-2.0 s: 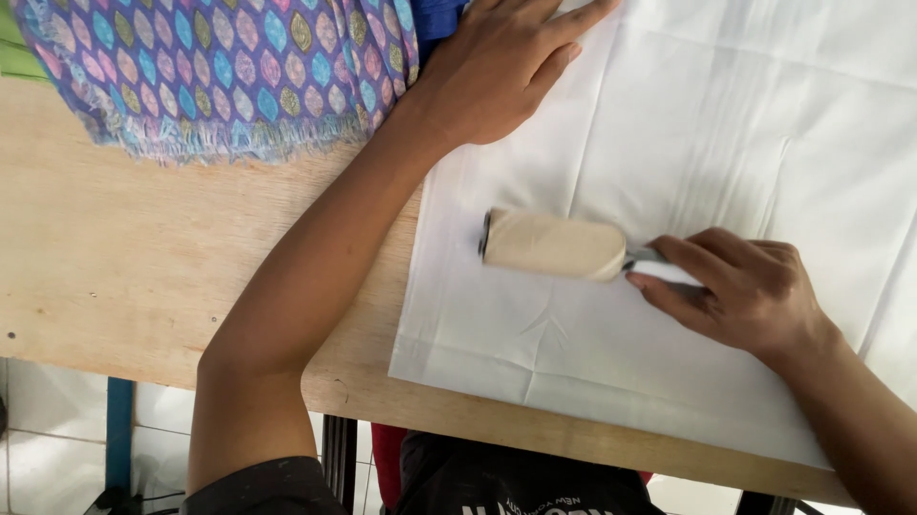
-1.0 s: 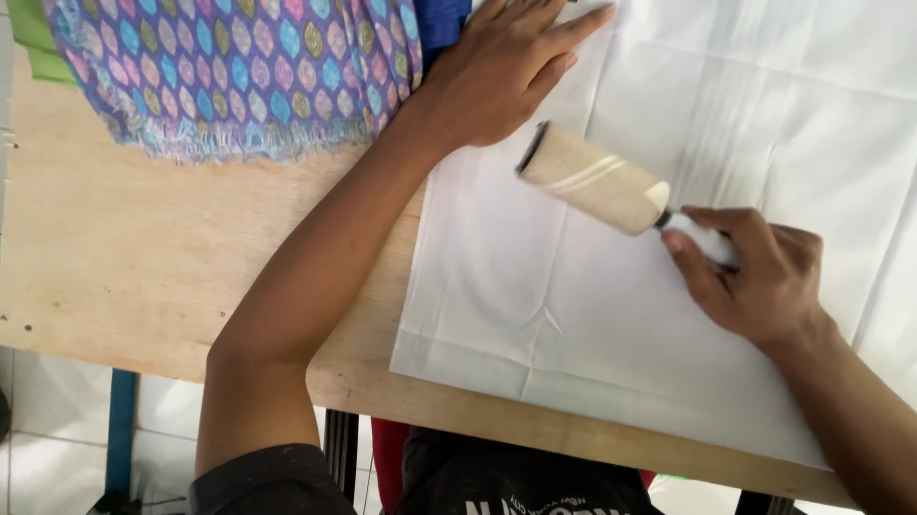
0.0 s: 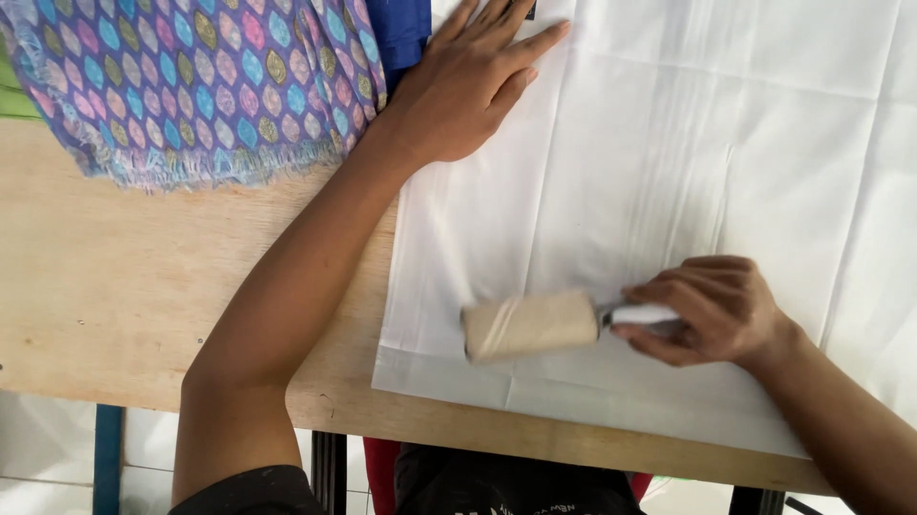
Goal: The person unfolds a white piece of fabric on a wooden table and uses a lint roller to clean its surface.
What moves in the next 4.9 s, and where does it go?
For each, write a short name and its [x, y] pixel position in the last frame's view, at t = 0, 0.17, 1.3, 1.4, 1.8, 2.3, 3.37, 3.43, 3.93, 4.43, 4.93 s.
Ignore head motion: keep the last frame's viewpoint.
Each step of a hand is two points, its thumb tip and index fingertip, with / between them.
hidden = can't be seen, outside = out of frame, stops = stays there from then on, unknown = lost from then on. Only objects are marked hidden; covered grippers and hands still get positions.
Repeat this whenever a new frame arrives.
lint roller with grey and white handle: [552, 323] [592, 205] [655, 176] [652, 184] [630, 199] [603, 207] hidden hidden hidden hidden hidden
lint roller with all-white handle: hidden hidden hidden hidden hidden hidden hidden hidden hidden outside [663, 132]
left hand: [526, 65]/[564, 22] [528, 66]/[565, 19] [536, 63]/[575, 16] [536, 63]/[574, 16] [535, 64]/[573, 17] [532, 62]/[573, 17] [535, 50]/outside [534, 51]/outside [535, 47]/outside [534, 55]/[572, 1] [534, 66]/[572, 16]
right hand: [617, 319]/[636, 292] [653, 251]/[676, 233] [741, 229]/[714, 248] [733, 241]/[712, 244] [710, 248]/[711, 240] [679, 242]/[683, 239] outside unknown

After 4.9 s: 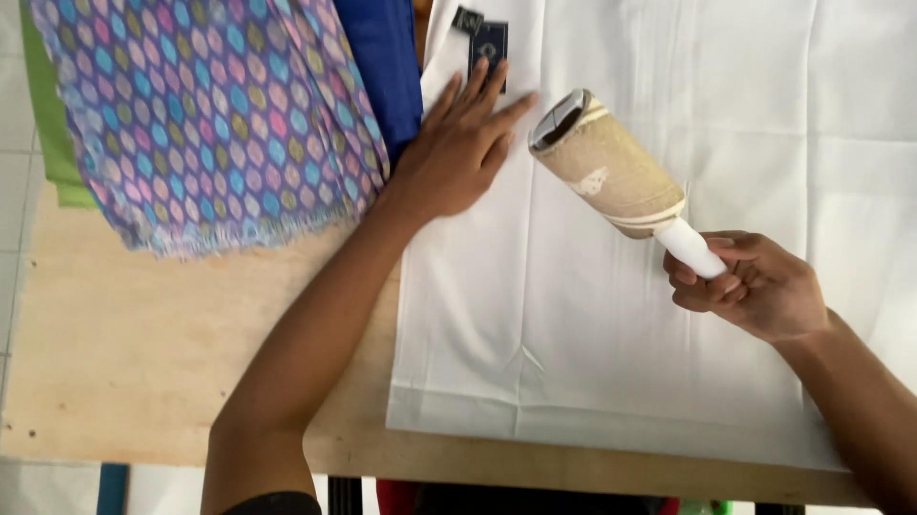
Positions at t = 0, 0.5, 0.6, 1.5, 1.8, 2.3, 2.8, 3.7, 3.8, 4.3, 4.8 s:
lint roller with all-white handle: [625, 179] [550, 266] [548, 291] [535, 356] [539, 290] [577, 214] [576, 227] [565, 294] [569, 369] [561, 303] [612, 217]
left hand: [508, 134]/[535, 94] [506, 134]/[531, 96] [505, 133]/[532, 95] [506, 126]/[504, 65] [513, 128]/[513, 66] [511, 130]/[511, 67] [514, 133]/[511, 72] [510, 130]/[508, 65] [506, 128]/[506, 64] [507, 125]/[507, 62] [504, 125]/[501, 66]
right hand: [711, 253]/[709, 279] [622, 285]/[664, 284] [617, 312]/[658, 299] [602, 357]/[647, 324] [611, 321]/[639, 303] [640, 250]/[639, 218] [639, 257]/[637, 231] [655, 273]/[679, 304] [647, 303]/[672, 321] [672, 264]/[670, 300] [718, 214]/[722, 262]

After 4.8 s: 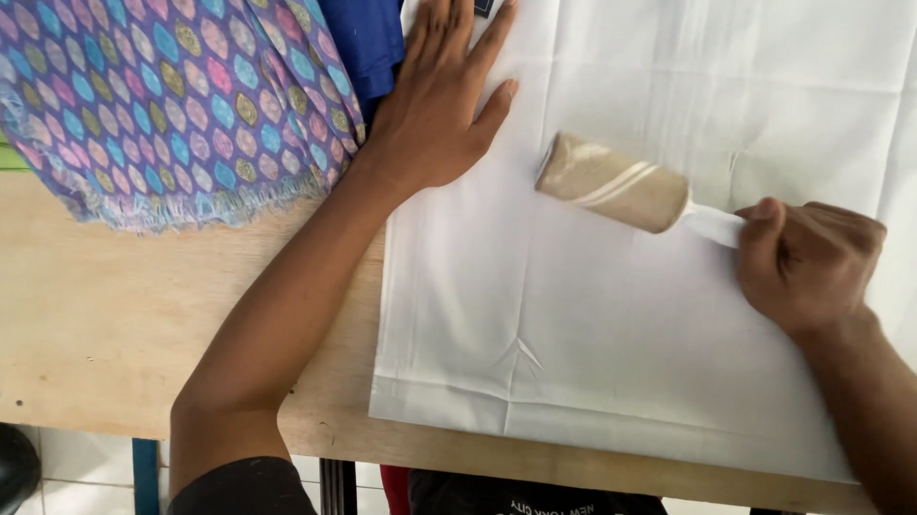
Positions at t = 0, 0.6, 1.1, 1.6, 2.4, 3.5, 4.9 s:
lint roller with all-white handle: [638, 193] [570, 360] [540, 400] [681, 174] [523, 371] [524, 303] [514, 322]
left hand: [513, 77]/outside [508, 89]/[505, 37] [516, 79]/outside [516, 77]/outside [511, 81]/outside [469, 66]/[499, 68] [453, 39]/[481, 47]
right hand: [771, 200]/[766, 256] [673, 307]/[701, 338] [642, 336]/[656, 349] [751, 223]/[765, 276] [603, 376]/[625, 340] [601, 338]/[631, 310] [603, 344]/[611, 301]

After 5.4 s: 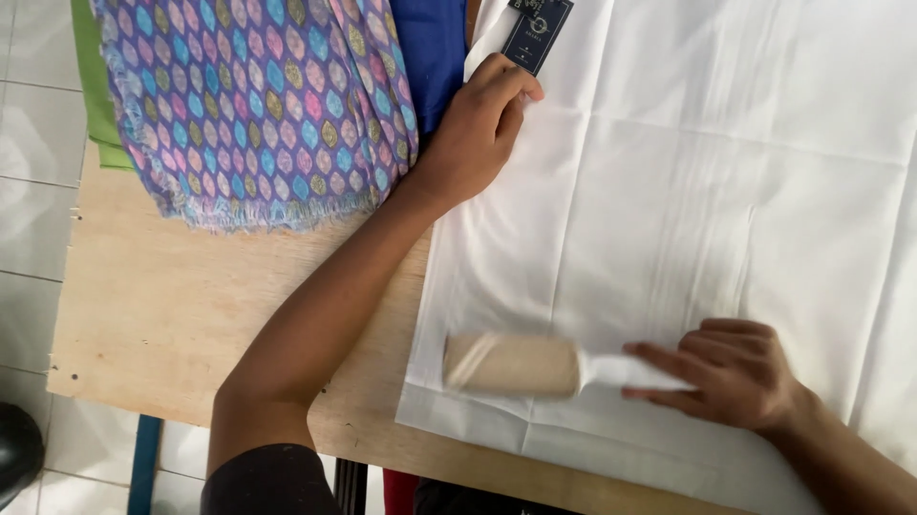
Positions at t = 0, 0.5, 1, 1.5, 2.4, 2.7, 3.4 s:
lint roller with all-white handle: [542, 368] [569, 300] [607, 243] [604, 242] [497, 441] [640, 218] [637, 315]
right hand: [626, 387]/[632, 344] [647, 345]/[661, 305] [681, 306]/[699, 278] [677, 305]/[698, 279] [588, 453]/[590, 408] [730, 313]/[749, 258] [695, 356]/[739, 336]

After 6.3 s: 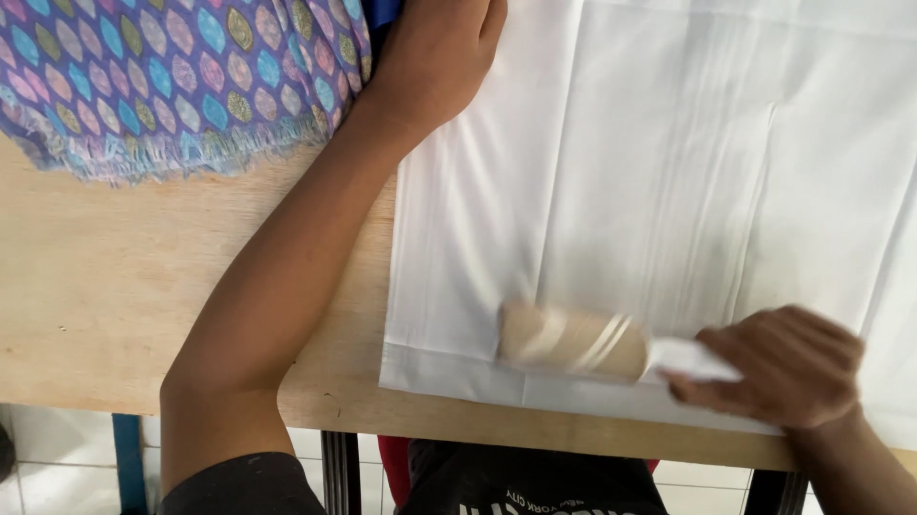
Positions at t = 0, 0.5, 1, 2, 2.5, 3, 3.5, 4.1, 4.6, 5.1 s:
lint roller with all-white handle: [599, 348] [639, 285] [770, 155] [827, 335] [823, 457] [804, 396] [903, 445] outside outside outside
right hand: [661, 368]/[691, 341] [696, 322]/[740, 318] [829, 227]/[869, 197] outside outside [866, 475]/[879, 469] outside outside outside outside

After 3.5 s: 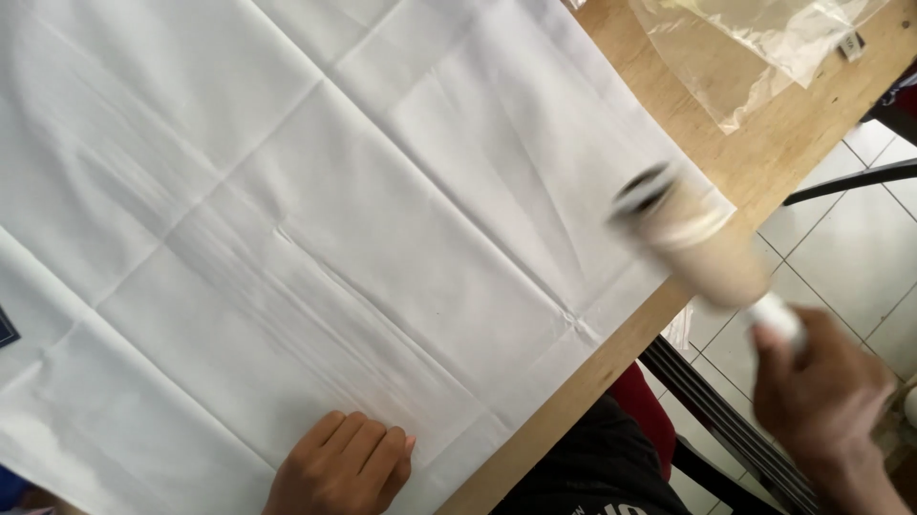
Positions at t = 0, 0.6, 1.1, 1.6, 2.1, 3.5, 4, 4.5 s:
lint roller with all-white handle: [706, 255] [665, 185] [623, 83] [557, 26] outside hidden hidden hidden
left hand: [407, 434]/[391, 452] [402, 432]/[384, 453] [400, 438]/[380, 461] [396, 439]/[374, 468] [395, 435]/[374, 461] [365, 419]/[361, 464] [369, 428]/[368, 466] [372, 425]/[361, 473]
right hand: [756, 328]/[781, 316] [732, 235]/[768, 255] [676, 151]/[717, 153] [620, 89]/[666, 97] [615, 44]/[662, 50] unknown

